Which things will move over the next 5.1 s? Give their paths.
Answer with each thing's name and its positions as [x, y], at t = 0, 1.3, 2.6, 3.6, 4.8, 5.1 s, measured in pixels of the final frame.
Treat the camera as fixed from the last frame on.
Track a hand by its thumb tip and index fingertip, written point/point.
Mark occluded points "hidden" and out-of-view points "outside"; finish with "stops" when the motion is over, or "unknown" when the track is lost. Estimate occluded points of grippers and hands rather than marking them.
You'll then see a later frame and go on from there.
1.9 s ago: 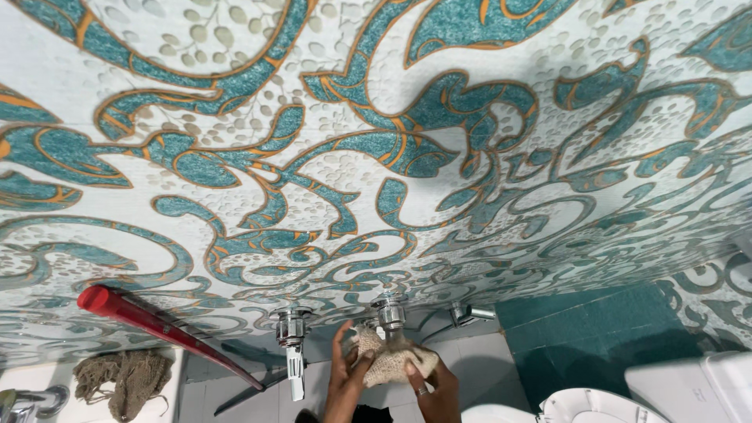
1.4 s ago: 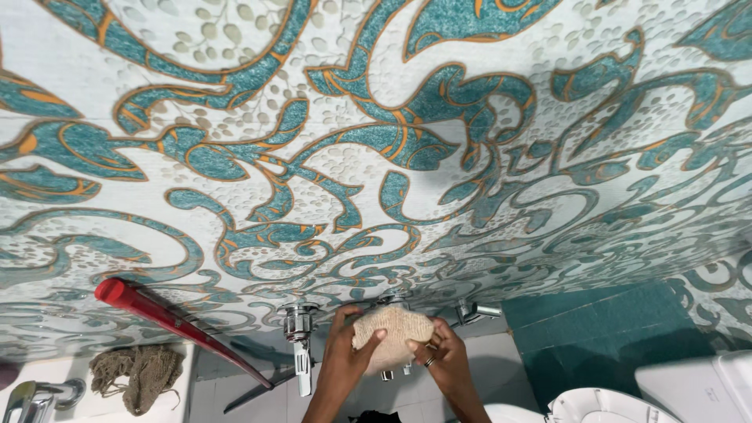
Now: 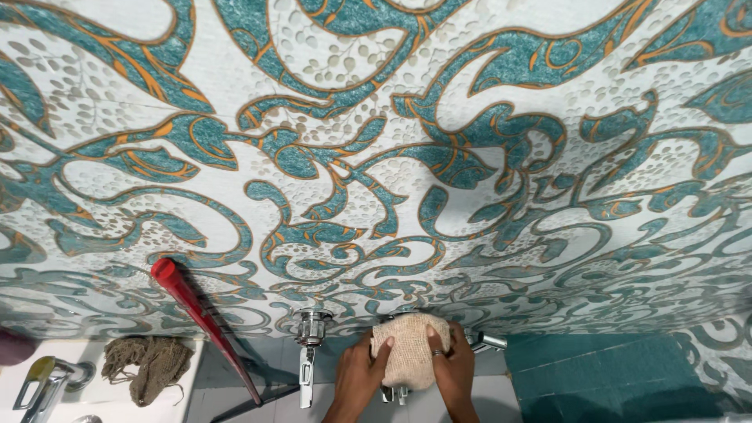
beige scrubbing cloth: [410, 349] [394, 417] [390, 348] outside [274, 403] [274, 412]
left hand: [388, 341]/[378, 342] [387, 405]/[386, 401] [372, 357]/[367, 337] outside [275, 391]/[267, 387] [272, 397]/[267, 390]
right hand: [431, 330]/[432, 329] [414, 407]/[410, 406] [387, 357]/[402, 329] outside/[390, 409] [272, 390]/[283, 386] [278, 396]/[292, 394]

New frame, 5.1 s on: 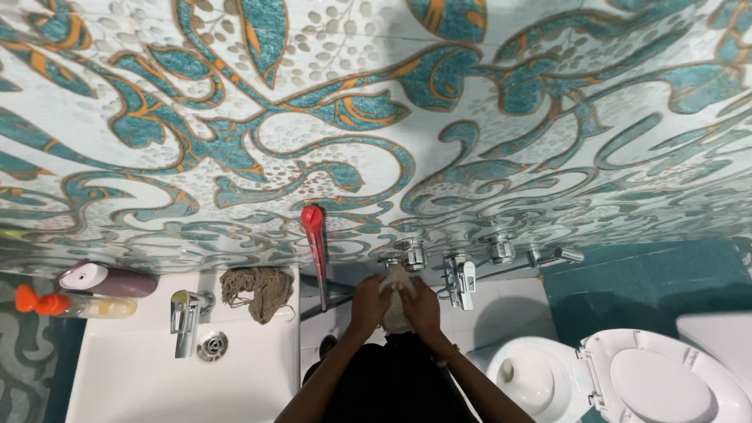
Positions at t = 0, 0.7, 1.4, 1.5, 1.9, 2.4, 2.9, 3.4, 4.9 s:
beige scrubbing cloth: [396, 296] [397, 297] [398, 297] [397, 285] [378, 285] [391, 331] [385, 321] [390, 307] [382, 301]
left hand: [393, 284]/[385, 278] [391, 293]/[390, 275] [393, 295]/[384, 278] [389, 283]/[377, 264] [372, 284]/[376, 285] [388, 333]/[387, 328] [374, 313]/[368, 300] [373, 297]/[370, 298] [370, 303]/[360, 285]
right hand: [399, 284]/[408, 281] [404, 294]/[409, 283] [408, 293]/[408, 279] [404, 283]/[411, 263] [383, 286]/[397, 267] [396, 329]/[395, 317] [389, 302]/[396, 288] [404, 298]/[414, 284] [390, 287]/[393, 273]

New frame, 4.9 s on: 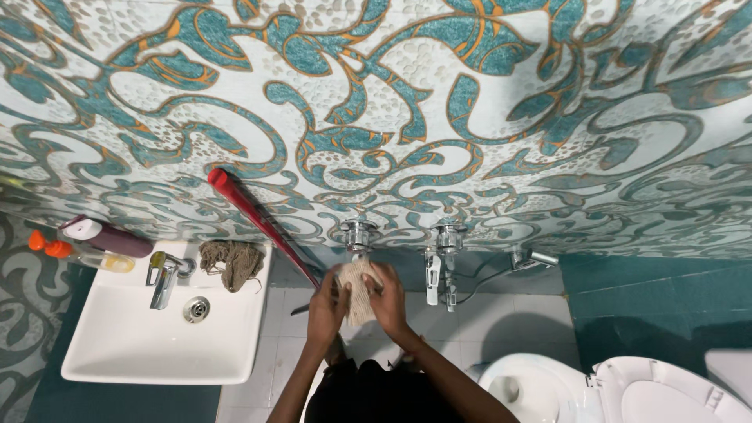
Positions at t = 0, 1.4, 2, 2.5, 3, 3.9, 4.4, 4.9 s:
beige scrubbing cloth: [358, 290] [439, 278] [446, 275] [445, 285] [439, 330] [426, 308] [440, 335] [431, 294]
left hand: [345, 291]/[339, 274] [435, 299]/[429, 288] [444, 290]/[437, 279] [438, 294]/[431, 283] [429, 332]/[424, 321] [416, 298]/[420, 286] [429, 335]/[426, 326] [430, 293]/[423, 268]
right hand: [366, 277]/[371, 263] [441, 275]/[439, 262] [455, 271]/[453, 259] [458, 277]/[457, 263] [447, 318]/[448, 304] [431, 295]/[438, 281] [442, 321]/[441, 318] [435, 277]/[430, 272]

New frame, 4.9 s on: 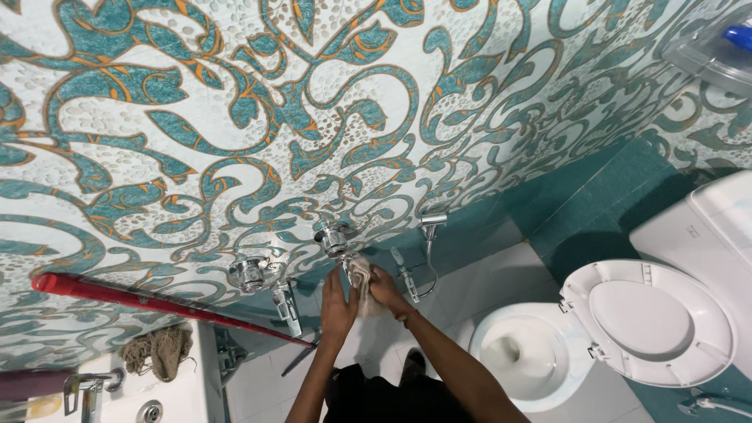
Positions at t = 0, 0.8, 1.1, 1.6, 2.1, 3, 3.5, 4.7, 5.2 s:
beige scrubbing cloth: [365, 288] [379, 278] [356, 271] [343, 286] [374, 335] [402, 356] [352, 304] outside [421, 399]
left hand: [354, 285]/[339, 265] [353, 275]/[358, 266] [344, 281]/[359, 273] [343, 288]/[342, 289] [360, 326]/[368, 324] [385, 362]/[379, 338] [363, 355]/[354, 333] outside [413, 394]/[404, 378]
right hand: [363, 271]/[359, 269] [384, 265]/[379, 258] [356, 279]/[345, 262] [341, 274]/[327, 266] [366, 318]/[364, 318] [402, 348]/[405, 324] [365, 316]/[353, 294] outside [426, 400]/[433, 386]

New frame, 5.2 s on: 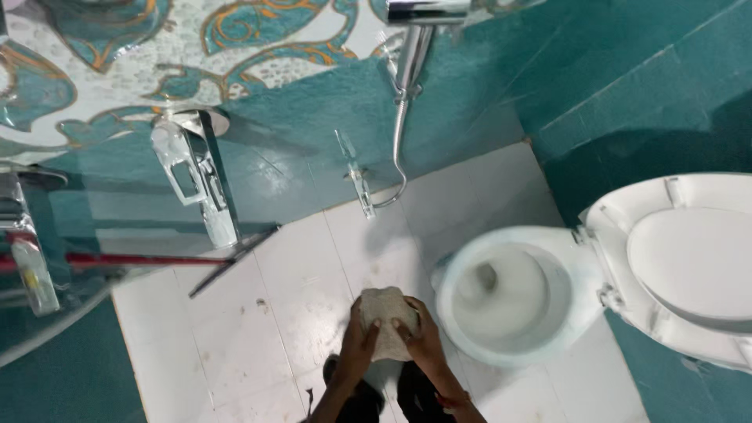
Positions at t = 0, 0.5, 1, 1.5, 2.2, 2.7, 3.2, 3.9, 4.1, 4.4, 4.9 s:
beige scrubbing cloth: [387, 322] [357, 187] [359, 184] [374, 207] [355, 178] [376, 244] [376, 245] [370, 231] [365, 240] [368, 233] [378, 236]
left hand: [377, 319]/[364, 295] [362, 218]/[356, 183] [367, 215]/[347, 182] [364, 227]/[344, 191] [353, 197]/[336, 171] [369, 256]/[361, 233] [367, 252]/[361, 233] [369, 234]/[359, 201] [357, 250]/[354, 215] [374, 241]/[357, 207] [374, 245]/[355, 212]
right hand: [395, 322]/[404, 301] [367, 201]/[367, 175] [363, 204]/[367, 170] [377, 198]/[379, 179] [363, 185]/[363, 159] [383, 236]/[379, 216] [380, 235]/[381, 217] [382, 223]/[375, 193] [379, 232]/[367, 209] [373, 228]/[368, 205] [388, 228]/[383, 209]

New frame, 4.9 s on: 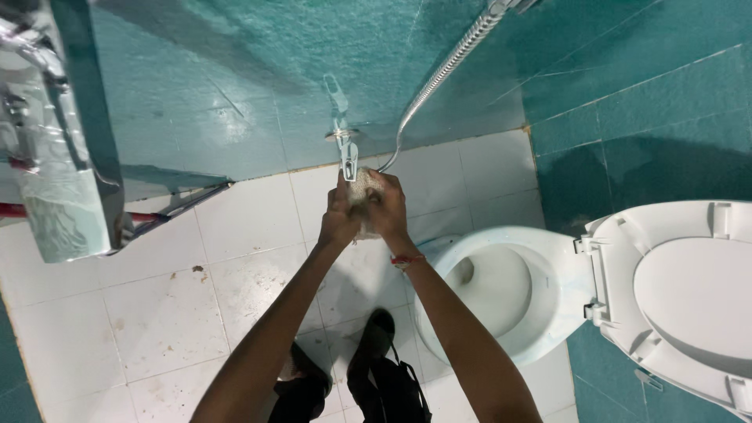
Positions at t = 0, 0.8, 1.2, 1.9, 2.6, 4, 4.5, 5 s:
beige scrubbing cloth: [363, 199] [364, 194] [359, 200] [352, 207] [372, 359] hidden outside [223, 376]
left hand: [356, 209]/[339, 169] [367, 195]/[363, 162] [363, 198]/[362, 164] [349, 209]/[339, 165] [365, 334]/[358, 310] outside [179, 412]/[135, 410] [243, 388]/[206, 350]
right hand: [375, 191]/[372, 169] [379, 190]/[366, 153] [371, 193]/[361, 161] [361, 191]/[358, 160] [378, 328]/[368, 309] [409, 384]/[397, 355] outside/[120, 244] [336, 360]/[329, 346]

